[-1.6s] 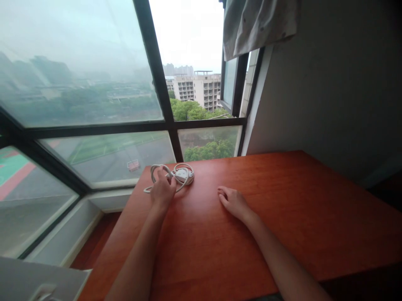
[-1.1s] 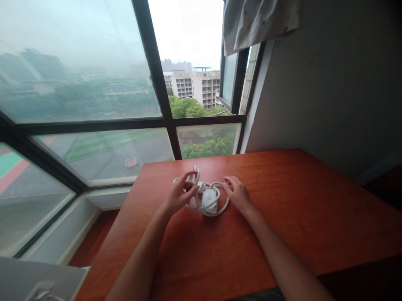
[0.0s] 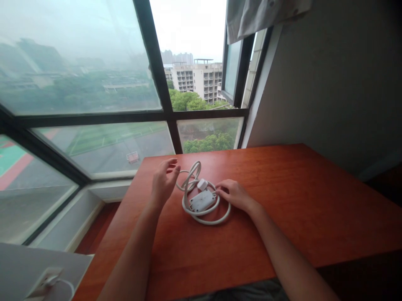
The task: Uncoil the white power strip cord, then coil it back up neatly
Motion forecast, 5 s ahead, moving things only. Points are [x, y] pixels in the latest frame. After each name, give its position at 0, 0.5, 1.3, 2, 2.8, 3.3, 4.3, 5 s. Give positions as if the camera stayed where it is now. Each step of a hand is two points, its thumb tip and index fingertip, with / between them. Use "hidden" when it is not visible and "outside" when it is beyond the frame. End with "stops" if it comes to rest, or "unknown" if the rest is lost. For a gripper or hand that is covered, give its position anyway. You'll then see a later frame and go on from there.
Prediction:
white power strip with cord: [202, 201] [213, 190] [227, 166] [228, 170] [229, 173] [229, 171] [228, 174] [226, 174]
left hand: [180, 166]/[178, 161] [204, 182]/[204, 169] [219, 195]/[222, 184] [216, 186]/[216, 174] [178, 169]/[176, 166] [194, 179]/[195, 182] [184, 172]/[185, 166] [234, 207]/[241, 200]
right hand: [217, 191]/[215, 190] [228, 180]/[226, 181] [243, 169]/[242, 167] unknown

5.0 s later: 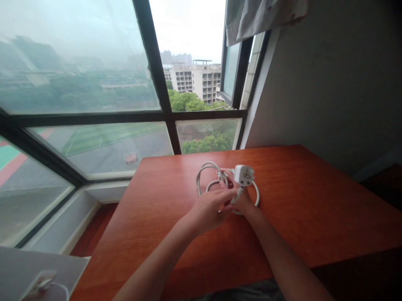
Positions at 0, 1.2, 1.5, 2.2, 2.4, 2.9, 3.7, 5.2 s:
left hand: [233, 208]/[240, 201] [214, 194]/[214, 196] [207, 185]/[203, 187] [216, 197]/[215, 203] [214, 191]/[213, 196] [208, 181]/[202, 182] [188, 174]/[187, 175] [170, 173]/[167, 179]

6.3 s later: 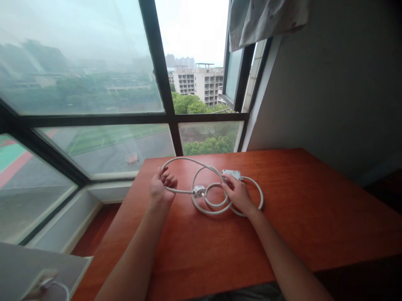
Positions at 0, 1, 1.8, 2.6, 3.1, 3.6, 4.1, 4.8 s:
left hand: [161, 168]/[165, 170] [186, 170]/[183, 169] [198, 175]/[195, 177] [189, 175]/[190, 169] [198, 181]/[198, 177] [195, 179]/[190, 180] [194, 181]/[192, 185] [193, 182]/[200, 177]
right hand: [223, 184]/[221, 176] [224, 181]/[222, 172] [224, 181]/[222, 172] [223, 181]/[221, 172] [226, 179]/[224, 170] [224, 181]/[224, 172] [230, 181]/[228, 169] [234, 187]/[232, 173]

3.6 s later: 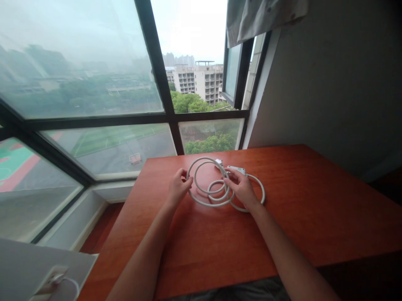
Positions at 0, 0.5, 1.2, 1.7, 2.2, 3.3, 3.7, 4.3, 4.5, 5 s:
left hand: [196, 177]/[190, 179] [194, 179]/[192, 183] [193, 181]/[200, 176] [204, 188]/[207, 184] [191, 170]/[193, 172] [169, 178]/[172, 180] [170, 179]/[173, 177] [156, 179]/[156, 179] [158, 179]/[159, 178] [205, 194]/[210, 193]
right hand: [224, 179]/[224, 170] [230, 179]/[228, 167] [234, 185]/[232, 171] [238, 180]/[240, 169] [236, 179]/[237, 165] [244, 173]/[240, 175] [258, 178]/[259, 174] [250, 179]/[250, 180] [258, 176]/[258, 177] [260, 178]/[259, 180]

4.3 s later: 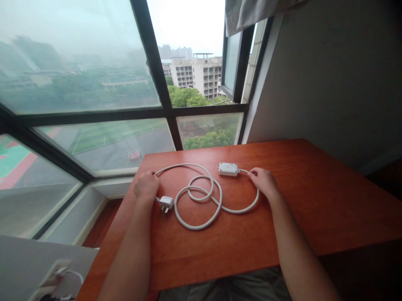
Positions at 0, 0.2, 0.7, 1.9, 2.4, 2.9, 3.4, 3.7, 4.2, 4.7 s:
white power strip with cord: [228, 169] [236, 165] [238, 165] [233, 162] [231, 161] [230, 168] [213, 173] [194, 170] [134, 158] [144, 151]
left hand: [154, 175]/[155, 174] [156, 175]/[158, 174] [204, 189]/[208, 188] [202, 187]/[202, 188] [222, 183]/[230, 177] [234, 176]/[233, 174] [212, 180]/[209, 173] [197, 175]/[193, 169] [143, 160]/[136, 156] [146, 151]/[141, 150]
right hand: [249, 173]/[249, 175] [257, 170]/[256, 172] [258, 173]/[258, 174] [230, 174]/[229, 168] [230, 176]/[226, 166] [231, 174]/[228, 166] [232, 175]/[229, 168] [233, 174]/[230, 169] [237, 175]/[234, 171] [232, 170]/[232, 170]

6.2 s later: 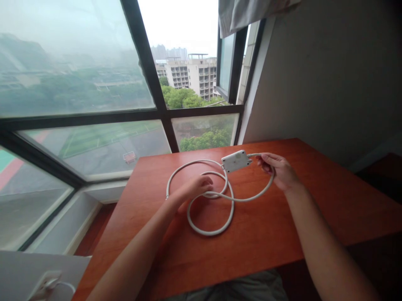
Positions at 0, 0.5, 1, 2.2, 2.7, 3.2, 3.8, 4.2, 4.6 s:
white power strip with cord: [236, 161] [246, 161] [242, 165] [232, 177] [228, 178] [206, 192] [198, 188] stops
left hand: [213, 186]/[212, 186] [206, 191]/[207, 193] [204, 186]/[206, 190] [202, 181]/[204, 173] [203, 178]/[200, 171] [207, 174]/[203, 175] [217, 157]/[215, 159] [211, 156]/[211, 155] [216, 157]/[216, 156]
right hand: [261, 156]/[256, 159] [269, 162]/[266, 163] [262, 165]/[261, 166] [258, 161]/[252, 165] [255, 161]/[249, 165] [227, 171]/[227, 179] [209, 171]/[205, 173] [221, 169]/[218, 159] [236, 175]/[230, 180]

